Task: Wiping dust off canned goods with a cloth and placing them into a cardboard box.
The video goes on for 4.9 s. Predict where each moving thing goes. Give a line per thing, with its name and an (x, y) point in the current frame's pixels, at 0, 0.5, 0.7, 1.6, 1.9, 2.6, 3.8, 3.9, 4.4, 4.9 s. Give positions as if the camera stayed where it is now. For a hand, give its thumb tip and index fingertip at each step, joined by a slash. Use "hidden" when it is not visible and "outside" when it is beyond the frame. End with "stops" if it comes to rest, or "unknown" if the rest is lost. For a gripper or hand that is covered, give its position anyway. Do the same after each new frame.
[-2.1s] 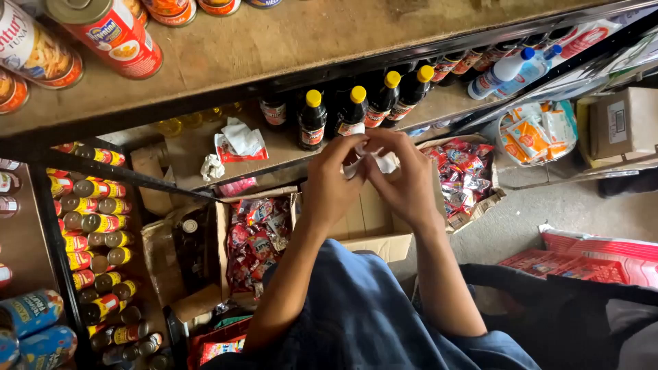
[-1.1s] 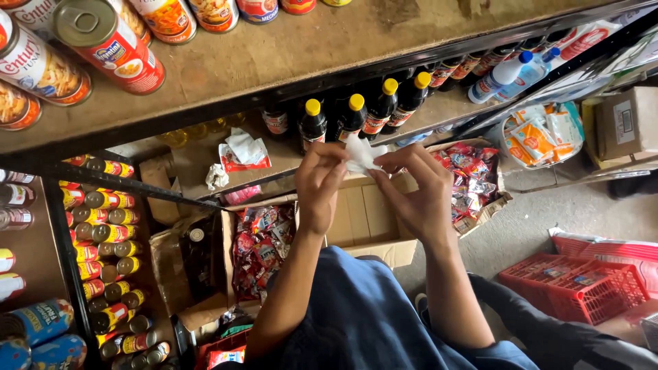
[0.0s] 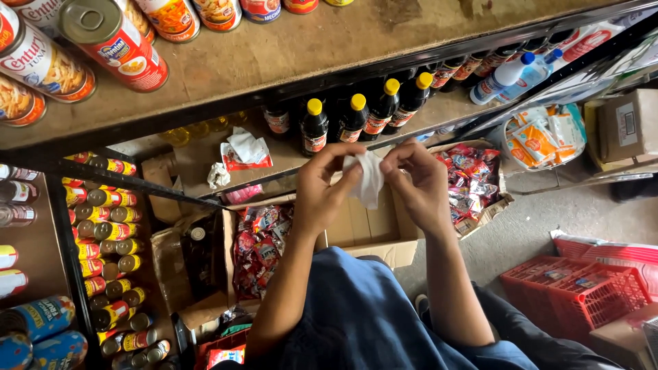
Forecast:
white wiping cloth: (367, 175) (362, 164) (357, 156) (349, 148) (340, 139) (356, 129) (295, 137) (292, 137) (288, 130) (287, 123)
left hand: (363, 167)/(363, 148) (349, 156)/(346, 146) (339, 149)/(336, 130) (359, 150)/(350, 135) (345, 139)/(340, 129) (360, 139)/(355, 124) (280, 143)/(274, 126) (276, 142)/(272, 126) (141, 127)/(133, 105) outside
right hand: (381, 163)/(384, 161) (365, 175)/(381, 135) (372, 164)/(385, 134) (360, 178)/(365, 145) (360, 175)/(362, 168) (357, 152)/(363, 147) (298, 135)/(303, 129) (295, 135)/(301, 129) (291, 134)/(294, 128) (287, 125)/(288, 116)

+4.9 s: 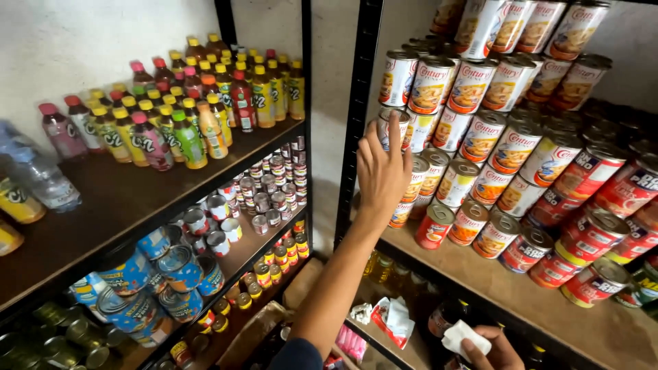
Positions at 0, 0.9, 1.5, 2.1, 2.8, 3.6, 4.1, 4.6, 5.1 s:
white wiping cloth: (465, 339) outside outside outside outside outside outside outside (504, 367)
white Century Tuna can: (392, 129) (446, 273) outside outside outside outside outside outside outside
left hand: (406, 146)/(394, 115) (445, 276)/(433, 238) (458, 362)/(469, 351) outside outside outside outside/(487, 365) (471, 353)/(493, 366) (471, 358)/(484, 360)
right hand: (465, 340)/(471, 337) outside/(516, 361) outside outside outside outside outside outside outside/(491, 369)

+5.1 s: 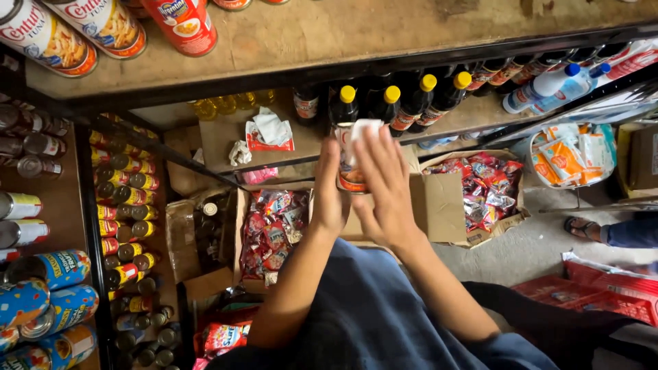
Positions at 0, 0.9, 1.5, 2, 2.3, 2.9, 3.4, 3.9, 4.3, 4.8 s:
white wiping cloth: (363, 134) (367, 139) (357, 169) (356, 170) (368, 154) (366, 190) (362, 170) (353, 195) (387, 160) (385, 161)
white Century Tuna can: (353, 159) (356, 156) (356, 153) (355, 157) (356, 162) (357, 156) (355, 167) (345, 154) (365, 165) (361, 169)
left hand: (334, 142)/(347, 128) (344, 143)/(351, 132) (342, 142)/(351, 127) (335, 139)/(358, 133) (335, 136)/(357, 127) (377, 156)/(361, 135) (359, 145)/(365, 138) (329, 136)/(354, 136) (393, 182)/(377, 135) (378, 181)/(369, 147)
right hand: (354, 206)/(354, 144) (358, 199)/(361, 140) (351, 230)/(355, 173) (355, 227)/(351, 179) (360, 221)/(364, 168) (363, 227)/(370, 183) (350, 219)/(353, 171) (367, 209)/(351, 196) (406, 166)/(381, 154) (403, 171)/(375, 162)

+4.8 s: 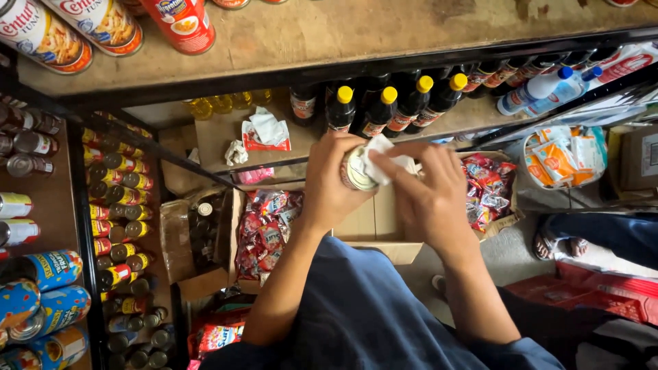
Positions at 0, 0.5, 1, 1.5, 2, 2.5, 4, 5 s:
white wiping cloth: (382, 160) (390, 177) (381, 185) (379, 186) (378, 178) (380, 177) (373, 164) (396, 156)
white Century Tuna can: (359, 169) (358, 170) (361, 165) (369, 171) (361, 174) (359, 171) (364, 169) (359, 140)
left hand: (375, 180)/(366, 146) (377, 174)/(364, 147) (377, 170)/(365, 143) (384, 170)/(378, 148) (378, 173)/(367, 151) (379, 171)/(364, 148) (382, 167)/(372, 145) (347, 125)/(366, 125)
right hand: (400, 170)/(373, 161) (404, 188)/(374, 174) (386, 196)/(371, 181) (386, 187)/(374, 179) (389, 186)/(385, 182) (387, 181)/(385, 180) (387, 170)/(373, 168) (411, 165)/(405, 165)

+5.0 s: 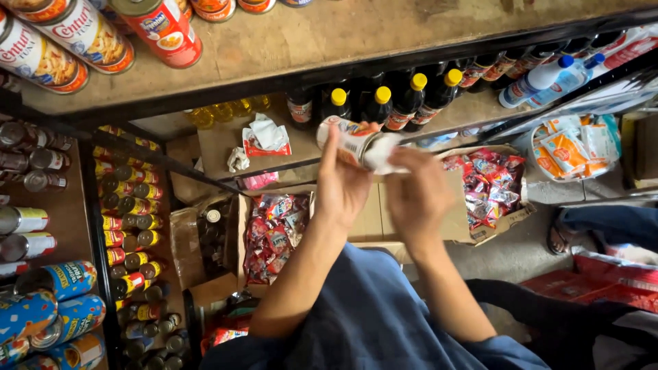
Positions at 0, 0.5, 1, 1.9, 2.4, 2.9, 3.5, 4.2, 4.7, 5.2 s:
white wiping cloth: (381, 154) (360, 161) (370, 157) (437, 216) (402, 206) (407, 196) (445, 148) (327, 63) (309, 68) (308, 69)
white Century Tuna can: (347, 141) (341, 146) (359, 148) (422, 199) (400, 194) (400, 181) (400, 181) (400, 181) hidden hidden
white Century Tuna can: (37, 8) (37, 8) (37, 8) (37, 8) (37, 8) (37, 8) (37, 8) (37, 8) outside outside
left hand: (334, 127)/(355, 126) (325, 132)/(354, 134) (347, 134)/(386, 135) (438, 205)/(441, 179) (403, 193)/(411, 182) (408, 191)/(411, 175) (440, 146)/(442, 137) (271, 58)/(255, 34) (24, 5)/outside (65, 8)/(27, 2)
right hand: (397, 162)/(390, 162) (354, 211)/(351, 173) (371, 205)/(361, 172) (437, 213)/(437, 201) (401, 199)/(402, 198) (406, 191)/(409, 192) (440, 148)/(446, 140) (330, 62)/(330, 47) (312, 68)/(309, 59) (308, 69)/(310, 57)

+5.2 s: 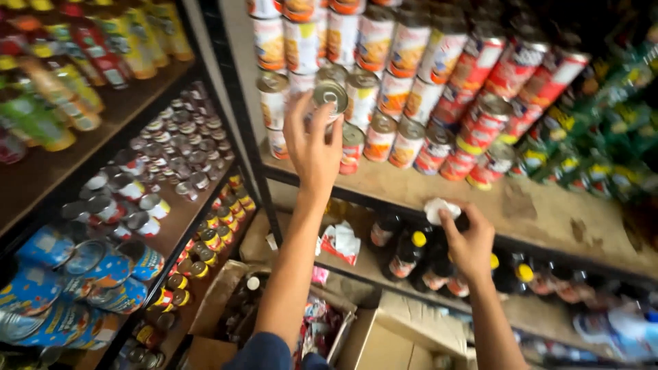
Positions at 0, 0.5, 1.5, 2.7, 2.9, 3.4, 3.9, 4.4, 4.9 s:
white wiping cloth: (440, 211) (469, 265) outside outside outside outside outside outside outside
white Century Tuna can: (329, 97) (441, 275) outside outside outside outside outside outside outside
left hand: (340, 114)/(331, 105) (436, 266)/(436, 242) outside outside outside outside outside outside outside
right hand: (440, 211)/(446, 204) (470, 269)/(472, 264) outside outside outside outside outside outside outside

